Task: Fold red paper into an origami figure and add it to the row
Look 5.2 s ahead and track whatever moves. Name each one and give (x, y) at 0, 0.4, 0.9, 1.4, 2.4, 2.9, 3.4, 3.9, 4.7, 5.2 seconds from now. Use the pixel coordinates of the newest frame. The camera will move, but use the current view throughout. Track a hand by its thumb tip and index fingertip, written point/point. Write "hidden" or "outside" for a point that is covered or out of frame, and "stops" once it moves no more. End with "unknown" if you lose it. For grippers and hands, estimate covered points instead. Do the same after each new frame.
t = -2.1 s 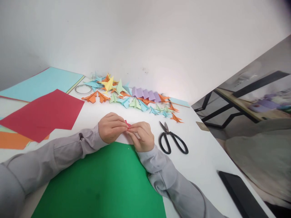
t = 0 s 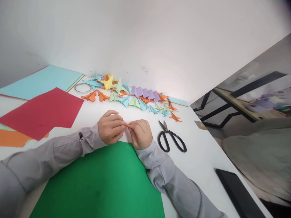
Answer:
small folded red origami paper: (127, 125) (126, 124) (126, 125) (127, 125) (125, 125) (126, 125) (126, 124) (127, 124) (127, 125) (131, 117)
left hand: (124, 129)/(126, 130) (123, 128)/(127, 128) (125, 129)/(127, 130) (124, 128)/(127, 130) (123, 128)/(125, 130) (124, 129)/(127, 130) (120, 124)/(124, 125) (123, 127)/(128, 128) (123, 126)/(127, 129) (124, 119)/(115, 118)
right hand: (131, 128)/(127, 128) (136, 127)/(129, 123) (130, 129)/(126, 128) (129, 130)/(125, 129) (129, 130)/(125, 129) (130, 129)/(125, 128) (134, 128)/(129, 127) (130, 128)/(127, 127) (129, 128)/(127, 127) (139, 127)/(133, 121)

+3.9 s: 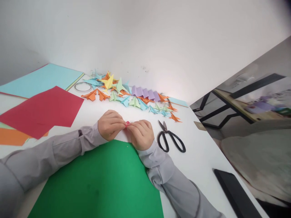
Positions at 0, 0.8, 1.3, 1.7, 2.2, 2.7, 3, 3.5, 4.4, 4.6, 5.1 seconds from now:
small folded red origami paper: (127, 124) (127, 125) (131, 117) (126, 115) (129, 122) (128, 125) (124, 118) (123, 120) (121, 124) stops
left hand: (123, 127)/(127, 128) (123, 126)/(127, 129) (124, 119)/(115, 117) (124, 119)/(116, 108) (123, 122)/(124, 119) (125, 123)/(123, 116) (122, 117)/(115, 115) (125, 120)/(124, 113) (126, 121)/(122, 117) (126, 119)/(121, 115) (126, 118)/(122, 116)
right hand: (129, 128)/(127, 127) (129, 128)/(127, 127) (138, 127)/(133, 120) (131, 130)/(128, 123) (134, 124)/(133, 124) (134, 125)/(135, 118) (133, 124)/(134, 117) (130, 125)/(128, 127) (129, 125)/(128, 130) stops

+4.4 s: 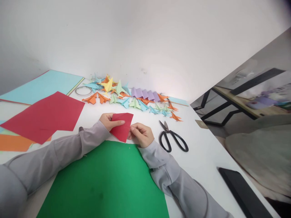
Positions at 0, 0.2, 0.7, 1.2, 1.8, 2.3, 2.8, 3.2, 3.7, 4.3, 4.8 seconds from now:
small folded red origami paper: (122, 126) (122, 125) (122, 126) (127, 124) (132, 125) (133, 124) (132, 124) stops
left hand: (127, 122)/(123, 119) (126, 121)/(122, 117) (126, 120)/(123, 118) (125, 119)/(124, 120) (126, 125)/(128, 123) (122, 125)/(128, 120) (129, 128)/(129, 115) (129, 124)/(127, 120) (130, 122)/(126, 123) (129, 122)/(123, 124) (129, 122)/(123, 124)
right hand: (130, 127)/(129, 131) (130, 127)/(129, 131) (128, 128)/(128, 132) (132, 123)/(134, 130) (135, 125)/(135, 121) (137, 125)/(135, 121) (136, 126)/(133, 126) (134, 124)/(130, 126) (131, 124)/(130, 127) stops

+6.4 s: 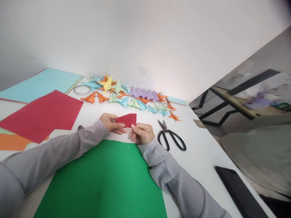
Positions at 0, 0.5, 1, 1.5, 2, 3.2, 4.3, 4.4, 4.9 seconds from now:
left hand: (128, 126)/(124, 124) (128, 126)/(124, 123) (127, 123)/(123, 122) (128, 123)/(124, 123) (130, 131)/(125, 128) (129, 123)/(120, 125) (127, 121)/(123, 127) (128, 122)/(124, 127) (128, 119)/(123, 126)
right hand: (130, 124)/(132, 134) (133, 121)/(132, 131) (138, 119)/(132, 130) (129, 124)/(128, 127) (127, 128)/(127, 130) (128, 126)/(128, 128) (125, 123)/(125, 127) (125, 124)/(125, 128) (133, 114)/(132, 126)

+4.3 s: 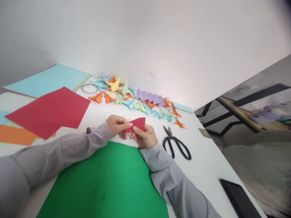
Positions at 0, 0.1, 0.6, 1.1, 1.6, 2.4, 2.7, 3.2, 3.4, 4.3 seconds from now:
small folded red origami paper: (136, 125) (136, 125) (134, 122) (135, 121) (136, 121) (137, 119) (136, 119) (134, 119) (136, 117) (132, 130)
left hand: (136, 124)/(130, 130) (137, 126)/(132, 130) (136, 123)/(130, 128) (139, 131)/(130, 129) (140, 132)/(132, 129) (136, 123)/(127, 122) (133, 119)/(125, 123) (130, 115)/(124, 120) (135, 124)/(129, 112) (134, 123)/(131, 123)
right hand: (133, 126)/(132, 130) (132, 127)/(132, 131) (142, 118)/(139, 130) (136, 122)/(137, 131) (138, 120)/(140, 131) (143, 118)/(140, 131) (142, 119)/(139, 130) (142, 119)/(136, 128) (146, 118)/(138, 127) (143, 120)/(142, 117)

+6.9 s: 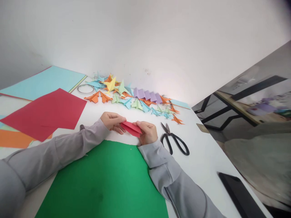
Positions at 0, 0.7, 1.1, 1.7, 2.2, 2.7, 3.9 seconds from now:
small folded red origami paper: (131, 128) (130, 129) (131, 124) (131, 125) (133, 118) (126, 129) (126, 131)
left hand: (126, 119)/(125, 120) (126, 122)/(125, 120) (129, 125)/(131, 124) (131, 121)/(125, 131) (131, 122)/(126, 126) (122, 123)/(125, 123) (125, 122)/(126, 121)
right hand: (137, 122)/(135, 123) (134, 123)/(133, 118) (138, 119)/(132, 122) (129, 126)/(130, 130) (133, 123)/(132, 125) (141, 125)/(133, 115) (129, 125)/(130, 122)

